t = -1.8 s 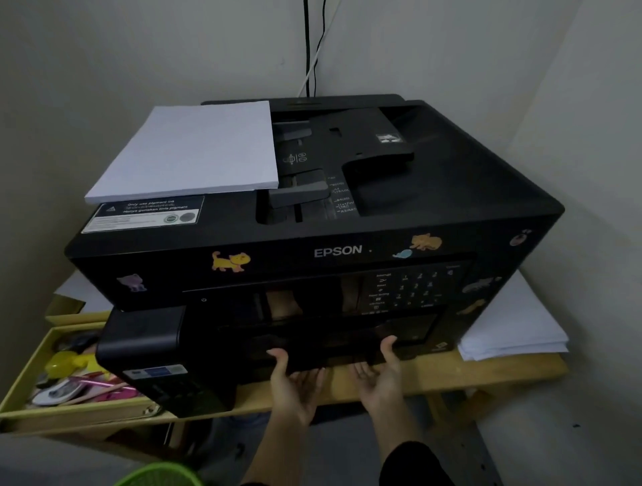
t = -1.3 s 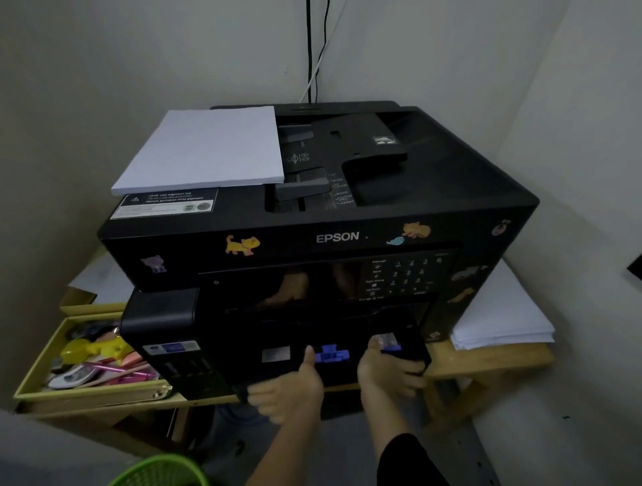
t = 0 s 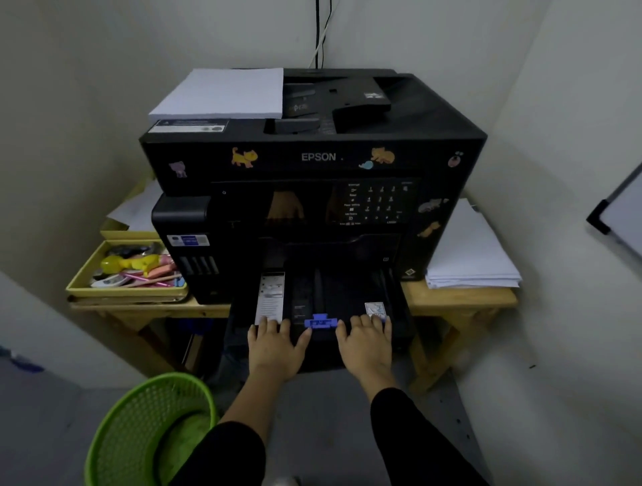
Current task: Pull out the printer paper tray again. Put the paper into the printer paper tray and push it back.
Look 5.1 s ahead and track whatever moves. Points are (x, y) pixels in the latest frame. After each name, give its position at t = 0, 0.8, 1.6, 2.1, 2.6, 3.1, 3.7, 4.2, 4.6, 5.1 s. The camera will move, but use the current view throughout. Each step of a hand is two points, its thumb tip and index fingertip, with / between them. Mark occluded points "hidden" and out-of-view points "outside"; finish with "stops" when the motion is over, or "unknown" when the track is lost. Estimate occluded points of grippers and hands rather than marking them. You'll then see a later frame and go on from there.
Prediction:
black printer paper tray: (319, 306) (322, 328) stops
stack of white paper: (226, 93) (226, 93) (226, 93) (226, 93) (223, 89) (229, 95) (244, 74) outside outside outside
left hand: (307, 329)/(284, 317) (306, 395)/(278, 376) (312, 356)/(283, 346) (270, 140)/(240, 131) (213, 74)/(193, 77) (206, 94)/(191, 94) (191, 41)/(193, 68) outside (168, 24)/(165, 27) (177, 55)/(164, 52)
right hand: (343, 322)/(352, 324) (345, 379)/(358, 382) (355, 336)/(361, 355) (304, 131)/(303, 139) (279, 80)/(274, 79) (265, 81)/(264, 85) (286, 66)/(290, 71) (267, 9)/outside (254, 23)/(276, 14) (260, 45)/(272, 35)

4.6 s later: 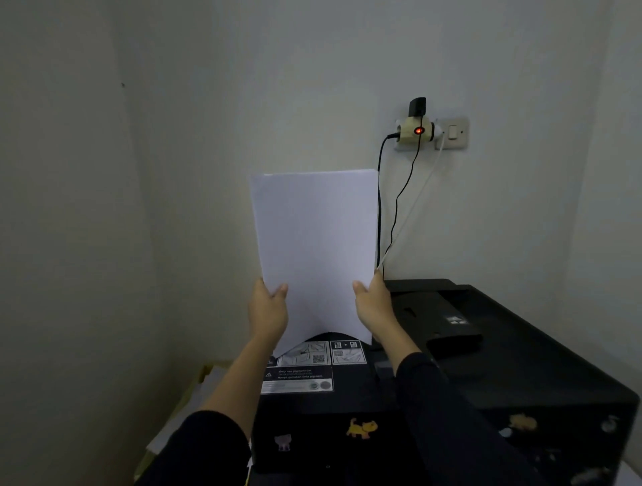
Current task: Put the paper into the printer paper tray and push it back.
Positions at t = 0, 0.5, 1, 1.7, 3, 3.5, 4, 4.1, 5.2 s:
stack of white paper: (317, 256) (321, 255) (348, 248) (494, 466) outside outside outside outside outside
left hand: (283, 283)/(275, 281) (286, 307)/(272, 303) (305, 293)/(288, 285) outside outside outside outside outside outside
right hand: (358, 280)/(371, 267) (360, 294)/(366, 281) (398, 288)/(393, 279) outside outside outside outside outside outside

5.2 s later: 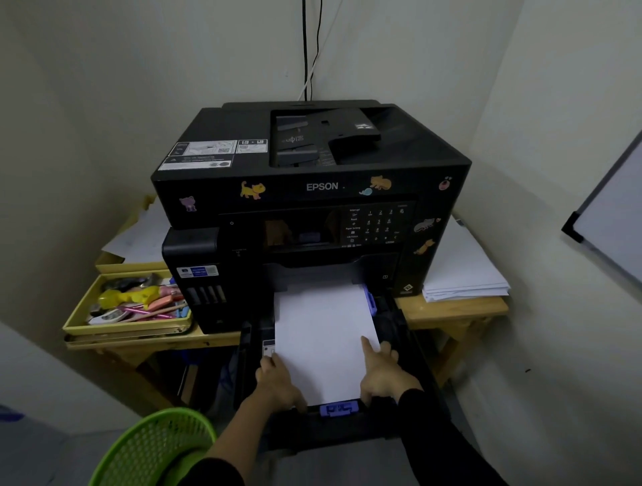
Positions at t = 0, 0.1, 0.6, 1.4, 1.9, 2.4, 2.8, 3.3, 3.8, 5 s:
black printer paper tray: (331, 369) (331, 369) (331, 369) (332, 365) (331, 362) (328, 341) (324, 323) (322, 310) (321, 299) (323, 282)
stack of white paper: (324, 339) (324, 339) (325, 337) (327, 339) (326, 338) (324, 315) (319, 303) (317, 293) (319, 287) hidden
left hand: (305, 406)/(269, 351) (305, 406)/(270, 349) (304, 407)/(270, 344) (326, 442)/(327, 369) (321, 431)/(330, 370) (320, 387)/(328, 337) (318, 359)/(317, 312) (315, 326)/(259, 330) (270, 271)/(262, 323) (276, 261)/(274, 283)
right hand: (368, 402)/(366, 335) (367, 401)/(367, 337) (363, 396)/(368, 341) (359, 431)/(341, 364) (352, 420)/(342, 365) (347, 376)/(335, 334) (340, 351)/(332, 311) (338, 325)/(393, 307) (371, 277)/(383, 305) (371, 250)/(367, 265)

